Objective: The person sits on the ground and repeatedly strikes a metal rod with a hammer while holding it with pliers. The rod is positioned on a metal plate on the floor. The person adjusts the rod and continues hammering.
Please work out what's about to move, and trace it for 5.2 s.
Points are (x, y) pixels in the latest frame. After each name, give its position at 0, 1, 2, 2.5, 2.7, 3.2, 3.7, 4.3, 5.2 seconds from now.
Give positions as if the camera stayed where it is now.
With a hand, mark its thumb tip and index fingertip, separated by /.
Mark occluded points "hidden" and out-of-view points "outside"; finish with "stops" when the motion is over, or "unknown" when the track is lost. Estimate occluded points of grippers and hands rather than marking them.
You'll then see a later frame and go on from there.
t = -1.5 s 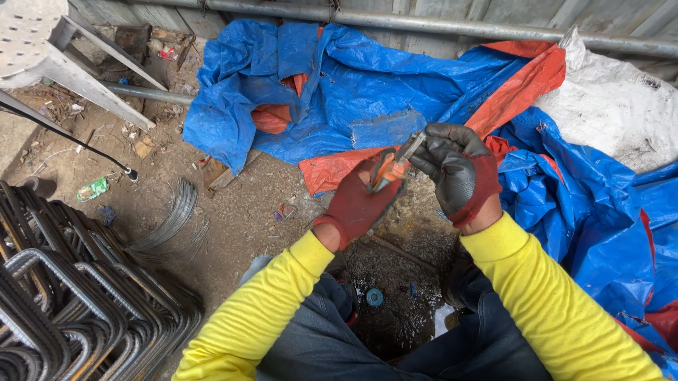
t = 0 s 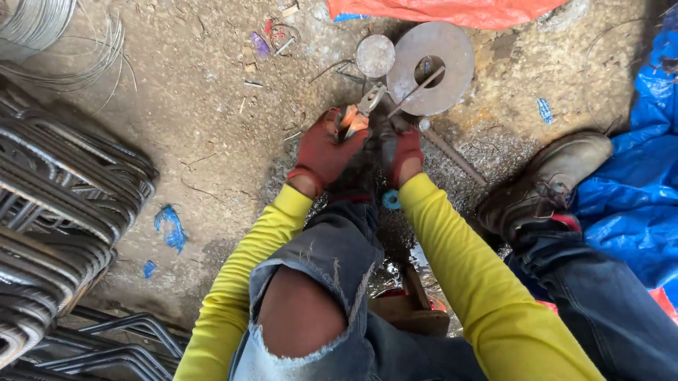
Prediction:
orange-handled pliers: (359, 112) (369, 130) (378, 133) (375, 137) (374, 137) (378, 135) (374, 135) (375, 135) (382, 134)
hammer with rebar handle: (449, 150) (449, 150) (439, 164) (411, 183) (404, 171) (428, 163) (423, 141) (423, 135) (461, 179)
thin metal rod: (416, 92) (407, 108) (410, 108) (401, 115) (401, 112) (402, 111) stops
left hand: (367, 132)/(350, 110) (372, 145)/(356, 116) (376, 150)/(366, 123) (374, 156)/(361, 126) (375, 155)/(361, 126) (376, 157)/(363, 128) (378, 154)/(364, 136) (377, 151)/(365, 132) (378, 153)/(366, 124)
right hand: (381, 118)/(378, 124) (373, 135)/(374, 133) (442, 177)/(448, 165) (413, 182)/(423, 199) (413, 183)/(412, 181) (426, 177)/(431, 196) (422, 158)/(424, 166) (438, 158)/(423, 148) (445, 180)/(454, 163)

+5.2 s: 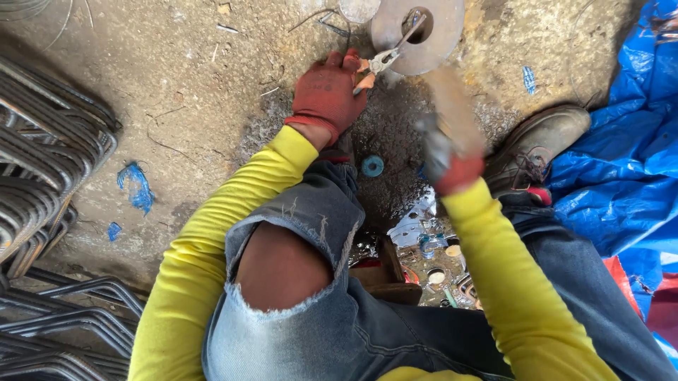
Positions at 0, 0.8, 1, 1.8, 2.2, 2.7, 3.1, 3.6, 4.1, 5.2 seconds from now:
hammer with rebar handle: (453, 108) (417, 74) stops
left hand: (365, 89)/(355, 54) (366, 88)/(353, 70) (364, 93)/(356, 72) (366, 91)/(355, 68) stops
right hand: (434, 123)/(446, 103) (420, 99)/(417, 109) (420, 102)/(419, 105) (419, 107)/(412, 108) (415, 97)/(412, 110) (416, 102)/(414, 108) (415, 106)/(416, 111) (418, 106)/(413, 110) (413, 100)/(415, 115) (414, 100)/(412, 100)

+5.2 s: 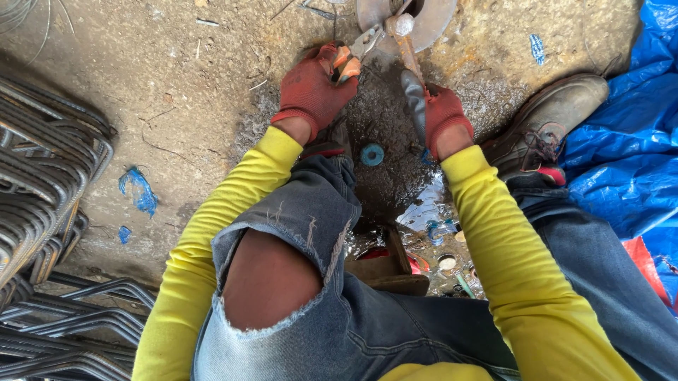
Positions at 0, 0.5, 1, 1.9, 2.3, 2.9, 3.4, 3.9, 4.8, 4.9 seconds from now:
orange-handled pliers: (353, 55) (352, 54) (352, 54) (356, 56) (352, 54) (351, 58) (369, 87) (371, 91) (370, 99) (368, 100)
hammer with rebar handle: (408, 56) (407, 56) (408, 57) (408, 68) (418, 53) (418, 54) (439, 47) (458, 60) (455, 66) (451, 68)
left hand: (355, 77)/(343, 53) (355, 75)/(343, 54) (353, 78)/(340, 52) (354, 78)/(344, 41) (354, 71)/(344, 57) (355, 80)/(346, 61) (375, 98)/(371, 97) (358, 99)/(369, 86) (360, 112)/(359, 88) (360, 120)/(356, 90)
right hand: (406, 85)/(405, 84) (402, 78)/(404, 94) (402, 78)/(408, 97) (415, 94)/(421, 112) (419, 77)/(423, 98) (416, 84)/(423, 85) (402, 62)/(407, 60) (403, 70)/(413, 74) (415, 69)/(414, 73) (411, 71)/(413, 75)

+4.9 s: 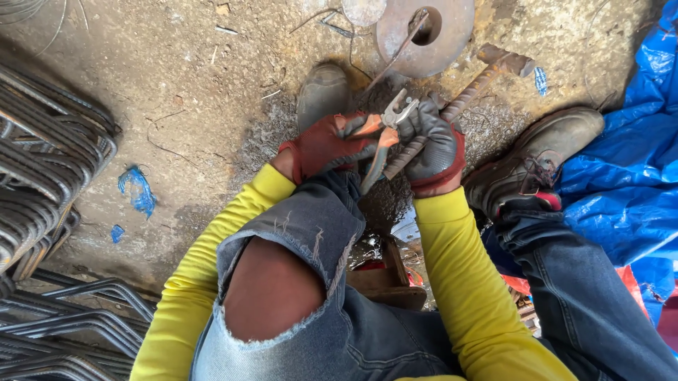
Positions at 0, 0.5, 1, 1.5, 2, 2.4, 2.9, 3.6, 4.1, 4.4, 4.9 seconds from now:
orange-handled pliers: (385, 124) (387, 123) (390, 127) (389, 134) (379, 131) (370, 122) (365, 117) (363, 119) (355, 123) (350, 115) (365, 121)
hammer with rebar handle: (464, 98) (465, 101) (450, 106) (456, 115) (457, 111) (449, 113) (443, 112) (453, 107) (445, 104) (445, 93) (425, 71)
left hand: (377, 143)/(372, 112) (389, 171)/(370, 97) (388, 170)/(383, 103) (375, 185)/(375, 99) (375, 189)/(368, 95) (364, 152)/(358, 97) (338, 142)/(352, 91) (347, 139)/(347, 119) (357, 146)/(352, 109) (348, 146)/(343, 122) (361, 140)/(353, 112)
right hand: (426, 97)/(427, 101) (419, 105)/(417, 114) (416, 107)/(414, 113) (415, 118)/(415, 120) (416, 122)/(418, 122) (412, 118)/(415, 114) (413, 115)/(417, 109) (417, 115)/(415, 113) (422, 116)/(404, 117) (403, 112)/(412, 120) (422, 93)/(418, 109)

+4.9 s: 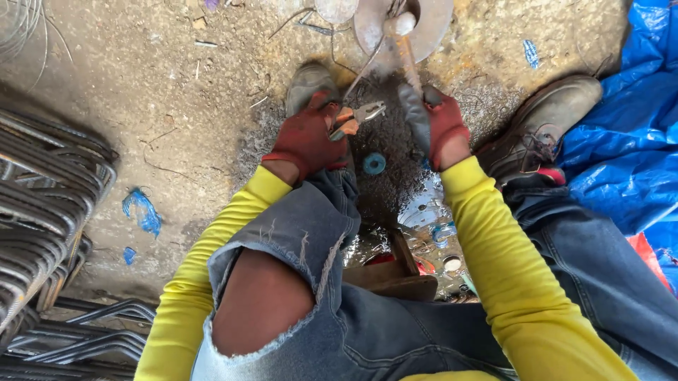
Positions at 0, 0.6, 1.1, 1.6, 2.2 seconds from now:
right hand: (407, 83)/(406, 100) (401, 81)/(404, 99) (397, 89)/(404, 106) (400, 98)/(406, 112) (419, 94)/(410, 108)

